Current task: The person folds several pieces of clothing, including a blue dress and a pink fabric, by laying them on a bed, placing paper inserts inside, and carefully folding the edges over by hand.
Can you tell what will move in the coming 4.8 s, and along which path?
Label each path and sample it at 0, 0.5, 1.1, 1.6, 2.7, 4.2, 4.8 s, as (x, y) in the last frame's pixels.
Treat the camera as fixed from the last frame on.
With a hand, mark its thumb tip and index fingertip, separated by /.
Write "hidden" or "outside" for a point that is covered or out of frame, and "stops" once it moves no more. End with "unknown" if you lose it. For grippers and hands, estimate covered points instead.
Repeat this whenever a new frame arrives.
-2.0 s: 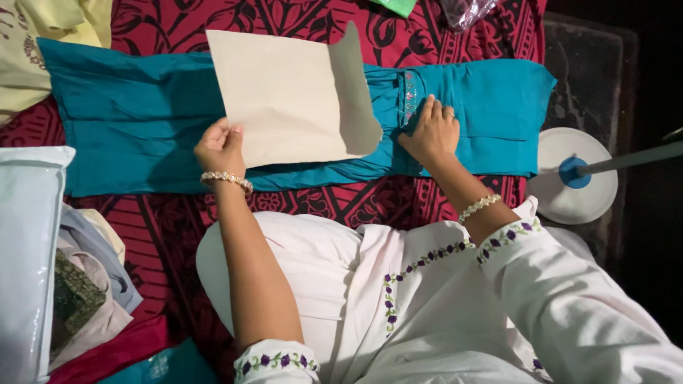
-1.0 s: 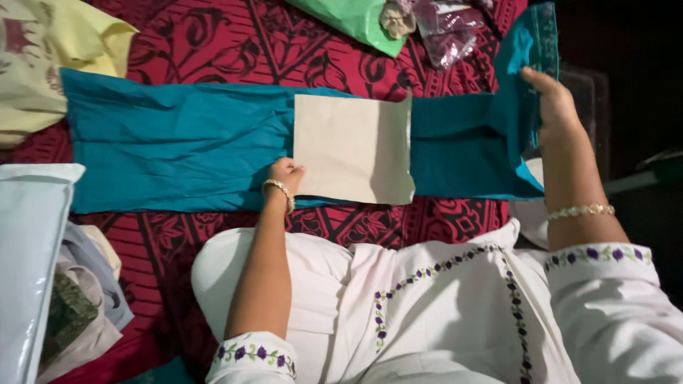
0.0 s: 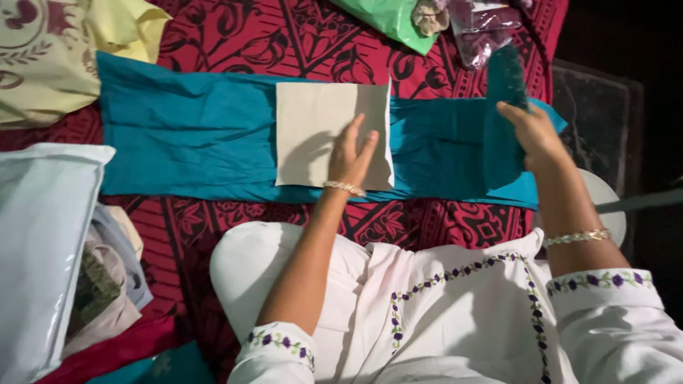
teal embroidered dress: (267, 137) (288, 146) (303, 142) (303, 142) (319, 142) (298, 140) (300, 138)
beige paper insert: (333, 134) (353, 141) (361, 141) (364, 131) (379, 135) (357, 129) (357, 129)
left hand: (376, 137)/(360, 115) (406, 167)/(403, 150) (397, 166)/(390, 146) (400, 170)/(397, 146) (427, 171)/(421, 138) (415, 158)/(406, 123) (176, 169)/(153, 190)
right hand: (501, 105)/(498, 109) (435, 148)/(450, 124) (400, 148)/(409, 116) (408, 143)/(419, 112) (450, 139)/(455, 112) (402, 132)/(415, 104) (402, 136)/(413, 115)

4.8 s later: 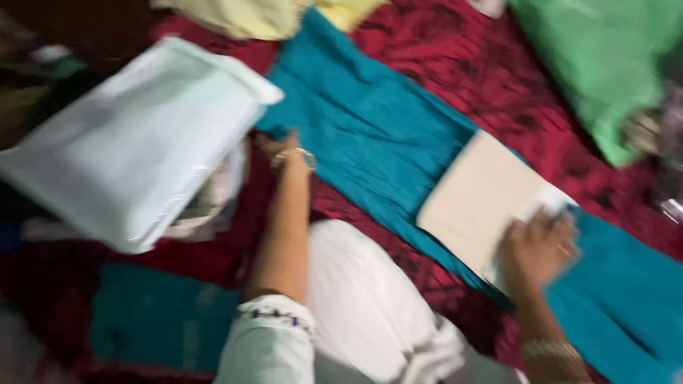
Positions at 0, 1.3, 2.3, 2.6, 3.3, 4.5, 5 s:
teal embroidered dress: (411, 160) (434, 180) (436, 149) (434, 151) (422, 188) (430, 205) (436, 174)
left hand: (293, 125)/(265, 130) (442, 142)/(447, 115) (414, 217)/(433, 202) (403, 245)/(427, 198) (393, 212)/(365, 141) (394, 154)/(411, 104) (428, 148)/(456, 90)
right hand: (518, 224)/(545, 211) (473, 41)/(437, 62) (472, 125)/(528, 83) (473, 139)/(526, 92) (397, 102)/(420, 76) (429, 134)/(465, 124) (454, 179)/(479, 159)

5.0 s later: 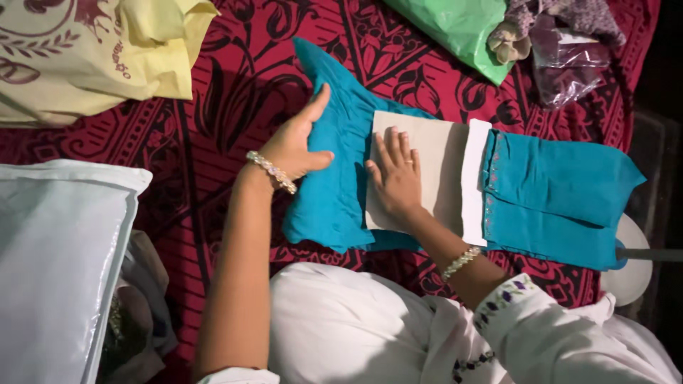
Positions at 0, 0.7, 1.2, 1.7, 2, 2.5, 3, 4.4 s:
teal embroidered dress: (350, 176) (518, 207) (503, 202) (503, 202) (506, 201) (501, 202) (436, 186) (431, 170)
left hand: (329, 158)/(325, 86) (439, 194)/(447, 128) (456, 208)/(463, 154) (468, 205)/(474, 149) (464, 201)/(455, 154) (450, 213)/(447, 164) (394, 189)/(380, 147) (476, 201)/(449, 146)
right hand: (368, 163)/(380, 133) (441, 186)/(460, 151) (440, 190)/(454, 161) (457, 185)/(480, 156) (468, 184)/(492, 150) (470, 182)/(484, 150) (449, 173)/(444, 152) (475, 165)/(442, 167)

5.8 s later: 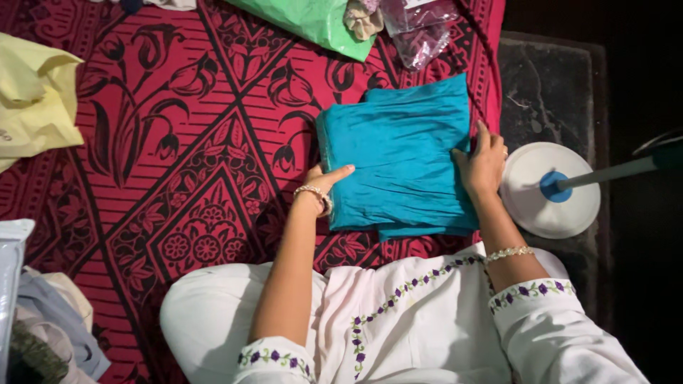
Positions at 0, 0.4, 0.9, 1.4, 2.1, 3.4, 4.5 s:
teal embroidered dress: (397, 160) (424, 150) (416, 121) (351, 158) (349, 171) (374, 251) (346, 230)
beige paper insert: (355, 115) (355, 115) (355, 115) (355, 115) (355, 115) (355, 115) (349, 148)
left hand: (349, 169)/(343, 166) (395, 160)/(395, 135) (447, 228)/(456, 194) (345, 205)/(338, 174) (313, 181)/(308, 173) (436, 375)/(437, 317) (302, 179)/(288, 169)
right hand: (455, 155)/(481, 122) (433, 146)/(447, 140) (434, 147)/(405, 150) (440, 169)/(422, 181) (396, 154)/(399, 146) (432, 208)/(424, 203) (368, 74)/(363, 56)

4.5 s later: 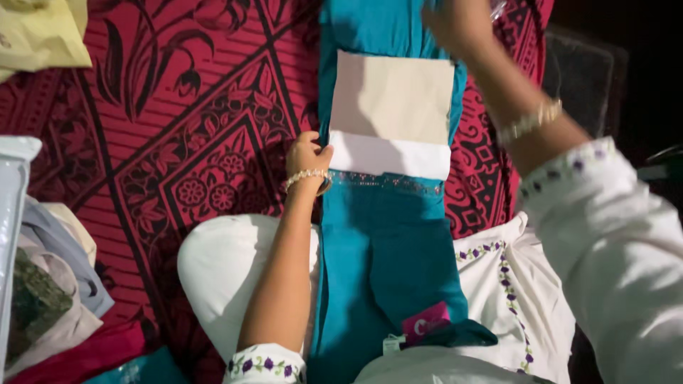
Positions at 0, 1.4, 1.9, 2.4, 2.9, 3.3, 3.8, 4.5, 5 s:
teal embroidered dress: (386, 203) (399, 215) (397, 273) (397, 273) (397, 273) (397, 273) (397, 273) (397, 273) (392, 101)
beige paper insert: (391, 115) (415, 76) (390, 179) (379, 168) (380, 185) (381, 190) (384, 175) (402, 210) (402, 210)
left hand: (330, 144)/(316, 131) (382, 172)/(375, 150) (333, 180)/(318, 187) (329, 184)/(315, 183) (321, 185)/(311, 161) (366, 194)/(344, 143) (395, 235)/(399, 206) (398, 216)/(412, 167) (390, 222)/(410, 162)
right hand: (424, 35)/(423, 12) (458, 112)/(454, 102) (437, 217)/(445, 209) (431, 196)/(451, 172) (438, 212)/(440, 203) (424, 226)/(426, 193) (430, 247)/(412, 220) (432, 171)/(420, 165) outside

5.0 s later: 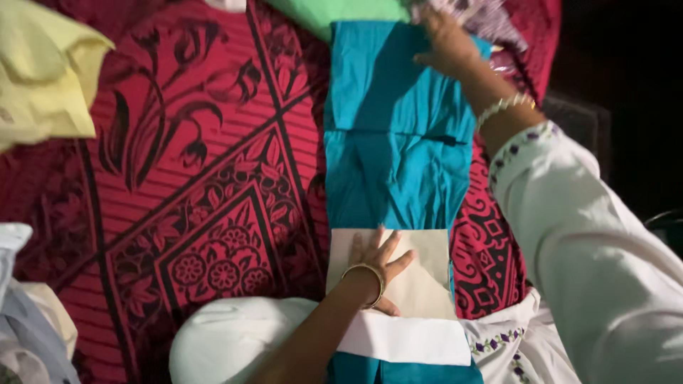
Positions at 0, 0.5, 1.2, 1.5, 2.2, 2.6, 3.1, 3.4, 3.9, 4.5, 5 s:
teal embroidered dress: (397, 197) (399, 215) (402, 247) (410, 255) (412, 243) (398, 342) (410, 359) (406, 368) (414, 367) (409, 277) (661, 369)
left hand: (394, 320)/(413, 252) (397, 318)/(413, 251) (391, 290)/(394, 267) (392, 300)/(395, 254) (393, 293)/(385, 255) (412, 300)/(394, 252) outside/(371, 376) outside/(388, 338) outside/(369, 358) (345, 238)/(324, 234) (415, 161)/(399, 157)

